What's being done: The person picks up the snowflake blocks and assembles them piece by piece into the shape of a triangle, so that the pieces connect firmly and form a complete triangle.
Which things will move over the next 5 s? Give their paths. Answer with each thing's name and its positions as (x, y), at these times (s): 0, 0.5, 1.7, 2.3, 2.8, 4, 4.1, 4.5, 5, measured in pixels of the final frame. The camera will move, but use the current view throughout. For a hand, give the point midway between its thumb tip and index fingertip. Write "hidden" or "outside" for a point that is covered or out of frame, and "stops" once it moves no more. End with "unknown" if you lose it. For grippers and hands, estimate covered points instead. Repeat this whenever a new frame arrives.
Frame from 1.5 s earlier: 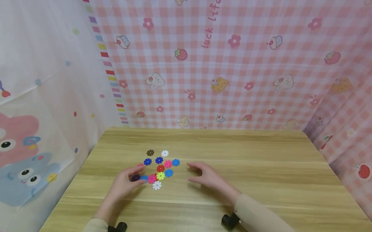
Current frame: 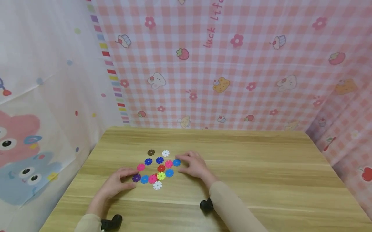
light blue snowflake block: (177, 163) (178, 167) (186, 174) (203, 178) (218, 177) (213, 178) (213, 178) (214, 175) (215, 174)
purple snowflake block: (137, 178) (136, 179) (134, 181) (136, 180) (141, 178) (200, 178) (201, 177) (205, 175) (208, 174)
left hand: (139, 175) (140, 176) (138, 179) (139, 177) (144, 175) (198, 175) (200, 174) (203, 172) (206, 172)
right hand: (176, 161) (176, 165) (184, 173) (200, 175) (215, 173) (210, 175) (210, 175) (211, 172) (213, 172)

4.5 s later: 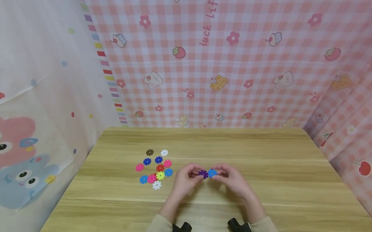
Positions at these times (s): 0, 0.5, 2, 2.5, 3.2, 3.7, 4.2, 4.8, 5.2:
light blue snowflake block: (213, 173) (214, 172) (214, 172) (214, 173) (214, 170) (217, 170) (219, 170) (222, 171) (225, 172)
purple snowflake block: (203, 174) (206, 172) (206, 171) (207, 173) (207, 170) (210, 171) (212, 170) (214, 171) (218, 172)
left hand: (202, 171) (204, 170) (205, 169) (206, 169) (205, 167) (206, 167) (203, 166) (171, 164) (155, 166)

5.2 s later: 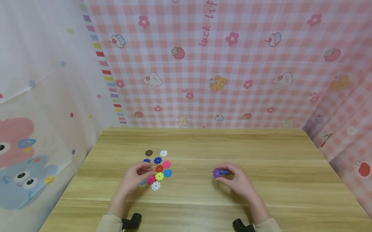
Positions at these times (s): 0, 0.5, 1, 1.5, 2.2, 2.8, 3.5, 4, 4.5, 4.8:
light blue snowflake block: (224, 173) (227, 171) (228, 172) (226, 172) (226, 174) (224, 174) (216, 176) stops
purple snowflake block: (217, 173) (221, 172) (221, 172) (219, 172) (219, 174) (217, 175) (208, 175) stops
light blue snowflake block: (144, 182) (144, 182) (144, 182) (143, 181) (142, 183) (141, 181) (175, 175) (196, 175) (200, 174) (202, 174)
left hand: (155, 167) (145, 173) (145, 176) (145, 177) (144, 178) (143, 175) (174, 171) (195, 170) (198, 169) (200, 170)
right hand: (214, 171) (217, 170) (217, 170) (216, 171) (216, 172) (214, 173) (206, 174) stops

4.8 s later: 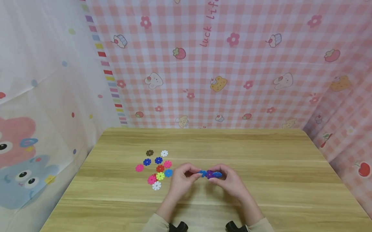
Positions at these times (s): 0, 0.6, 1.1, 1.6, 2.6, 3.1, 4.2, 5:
purple snowflake block: (210, 174) (210, 174) (211, 172) (214, 173) stops
pink snowflake block: (152, 180) (152, 180) (152, 180) (152, 180) (152, 180) (152, 180) (150, 174) (186, 174)
left hand: (200, 170) (201, 170) (202, 169) (203, 171) (159, 167) (155, 175) (153, 173) (187, 172)

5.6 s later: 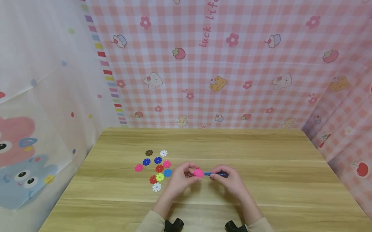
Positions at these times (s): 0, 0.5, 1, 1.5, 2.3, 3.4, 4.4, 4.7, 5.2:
light blue snowflake block: (223, 175) (224, 175) (224, 172) (221, 166) (230, 170) stops
purple snowflake block: (216, 173) (217, 174) (218, 172) (214, 167) (223, 170) stops
light blue snowflake block: (208, 174) (208, 175) (210, 174) (207, 168) (215, 171) stops
pink snowflake block: (199, 173) (201, 174) (204, 175) (201, 170) (210, 172) stops
left hand: (199, 171) (201, 172) (202, 171) (199, 167) (205, 170) (165, 165) (159, 174) stops
right hand: (208, 172) (209, 173) (210, 171) (212, 164) (208, 169) stops

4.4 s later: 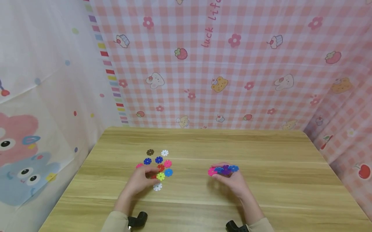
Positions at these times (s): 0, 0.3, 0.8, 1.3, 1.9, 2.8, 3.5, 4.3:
yellow snowflake block: (161, 176) (161, 176) (161, 176) (161, 175) (160, 173) (198, 172) (203, 171) (205, 170)
left hand: (160, 174) (163, 174) (162, 174) (162, 174) (160, 169) (194, 169) (199, 169) (201, 169)

